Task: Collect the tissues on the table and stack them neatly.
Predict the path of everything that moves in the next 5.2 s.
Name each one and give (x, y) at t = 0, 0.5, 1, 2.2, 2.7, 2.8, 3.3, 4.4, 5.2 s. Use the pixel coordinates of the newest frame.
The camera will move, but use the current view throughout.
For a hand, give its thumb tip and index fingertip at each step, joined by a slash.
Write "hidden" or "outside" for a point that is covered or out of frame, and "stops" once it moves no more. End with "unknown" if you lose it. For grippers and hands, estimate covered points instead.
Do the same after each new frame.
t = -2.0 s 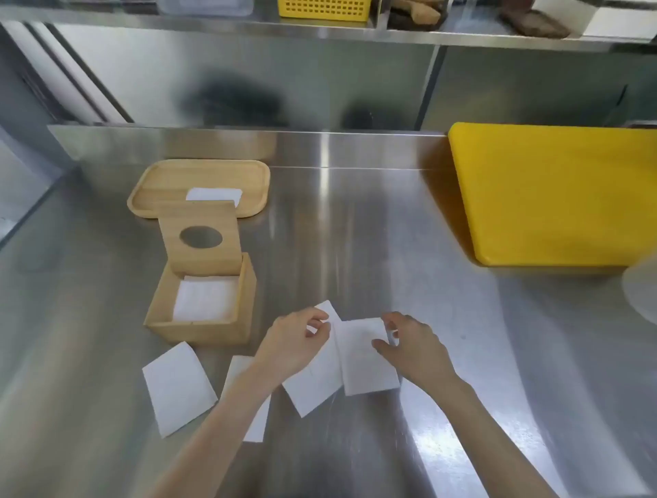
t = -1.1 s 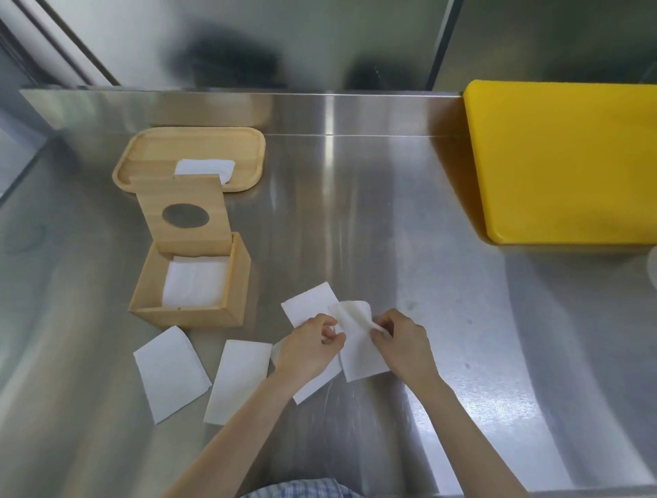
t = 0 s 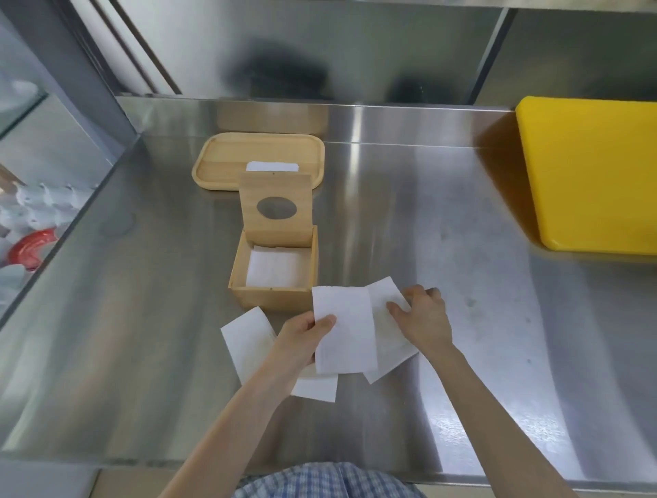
white folded tissue: (388, 316) (386, 316) (393, 297) (344, 338) (329, 339) (330, 339) (327, 340) hidden hidden
white folded tissue: (383, 365) (383, 365) (383, 365) (383, 365) (383, 365) (381, 341) (375, 341) (274, 348) (255, 344)
white folded tissue: (314, 383) (314, 383) (314, 383) (314, 383) (314, 383) (314, 383) (314, 383) (314, 383) (322, 360)
left hand: (332, 315)/(345, 317) (332, 316)/(346, 319) (328, 317)/(340, 318) (326, 328)/(335, 328) (311, 328)/(320, 329) (311, 328)/(320, 329) (309, 328)/(318, 331) (262, 318)/(286, 320) (257, 338)/(272, 332)
right hand: (391, 301)/(406, 295) (390, 308)/(404, 301) (398, 291)/(396, 294) (347, 325)/(346, 322) (394, 337)/(421, 318) (393, 339)/(419, 322) (394, 327)/(395, 319) (301, 323)/(308, 311) (324, 346)/(336, 328)

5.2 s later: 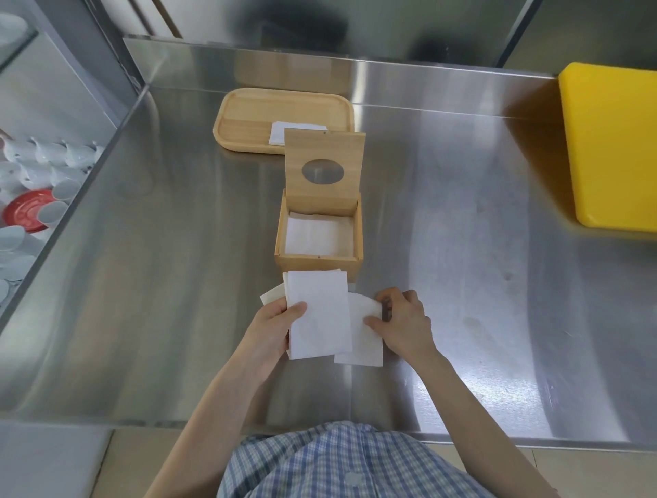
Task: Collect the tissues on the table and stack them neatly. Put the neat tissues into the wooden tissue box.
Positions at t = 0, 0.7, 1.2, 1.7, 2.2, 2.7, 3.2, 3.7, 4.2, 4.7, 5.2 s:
white folded tissue: (318, 313) (294, 335) hidden hidden hidden hidden hidden hidden hidden hidden hidden
white folded tissue: (361, 330) (373, 317) (284, 330) (255, 327) (244, 323) (240, 326) (235, 324) hidden hidden hidden hidden
white folded tissue: (273, 296) hidden hidden hidden (297, 315) (297, 313) (291, 300) (243, 321) (239, 324) (215, 279) (258, 266)
left hand: (305, 307)/(320, 301) (284, 308)/(297, 308) (254, 309)/(274, 311) (237, 312)/(255, 312) (227, 315)/(244, 309) (222, 317)/(238, 311) (216, 317)/(232, 312) (215, 307)/(238, 303) (223, 316)/(241, 307) (195, 279)/(214, 261) (215, 261)/(223, 257)
right hand: (367, 316)/(377, 298) (380, 295)/(382, 282) (290, 309)/(292, 293) (264, 304)/(268, 290) (304, 300)/(308, 292) (299, 306)/(319, 294) (293, 288)/(294, 286) (244, 309)/(250, 299) (240, 312)/(247, 300) (221, 300)/(229, 291) (279, 276)/(284, 263)

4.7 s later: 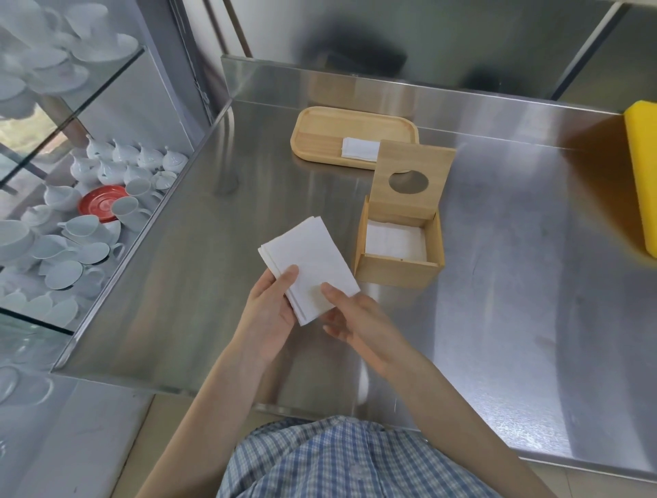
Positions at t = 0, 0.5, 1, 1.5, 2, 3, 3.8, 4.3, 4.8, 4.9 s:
white folded tissue: (309, 270) (352, 261) (403, 229) (404, 236) (397, 242) stops
left hand: (298, 267)/(312, 252) (318, 252)/(325, 249) (373, 213)/(368, 216) (376, 223)/(373, 218) (368, 233)/(371, 218) (379, 243)/(373, 240) (384, 184)/(386, 177) (368, 122)/(365, 120) (354, 121)/(349, 128) (353, 125)/(348, 131)
right hand: (319, 288)/(318, 283) (373, 271)/(376, 260) (435, 224)/(435, 226) (431, 222)/(427, 218) (427, 232)/(417, 223) (428, 240)/(410, 244) (434, 198)/(426, 184) (443, 127)/(438, 116) (415, 130)/(409, 136) (410, 135)/(406, 141)

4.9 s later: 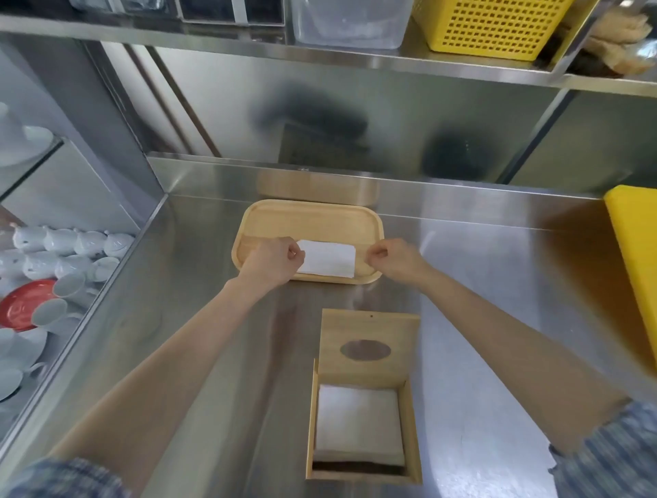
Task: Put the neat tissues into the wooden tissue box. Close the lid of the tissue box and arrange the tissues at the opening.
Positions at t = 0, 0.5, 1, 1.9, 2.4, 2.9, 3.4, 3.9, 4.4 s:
small stack of white tissues: (326, 259) (325, 259) (332, 248) (370, 321) (366, 443) (370, 444) (363, 442) (364, 453) (363, 449)
left hand: (299, 249)/(295, 250) (304, 251)/(285, 252) (306, 248)/(297, 240) (333, 316)/(344, 307) (324, 418)/(321, 415) (336, 419)/(324, 396) (332, 416)/(328, 398) (344, 421)/(342, 389) (347, 422)/(348, 397)
right hand: (370, 256)/(366, 257) (346, 258)/(355, 268) (348, 256)/(358, 245) (408, 329)/(401, 318) (413, 431)/(407, 417) (411, 424)/(406, 400) (408, 423)/(397, 407) (407, 426)/(388, 393) (392, 424)/(373, 402)

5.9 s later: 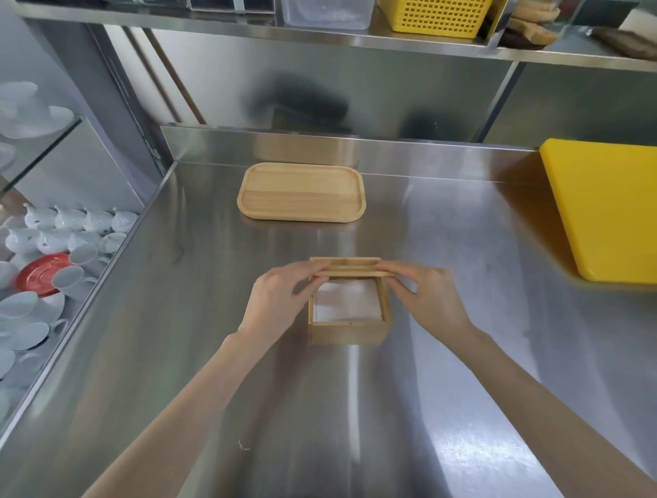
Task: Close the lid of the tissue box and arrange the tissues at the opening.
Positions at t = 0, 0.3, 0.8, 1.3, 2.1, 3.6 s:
wooden tissue box lid with oval hole: (349, 269) (347, 289) stops
left hand: (324, 280)/(326, 267) (319, 319)/(324, 308) (314, 321)/(323, 312) stops
right hand: (389, 280)/(377, 266) (381, 319)/(371, 302) (381, 326)/(372, 309) (367, 298)/(366, 298) (336, 288)/(340, 294) (342, 274)/(342, 273)

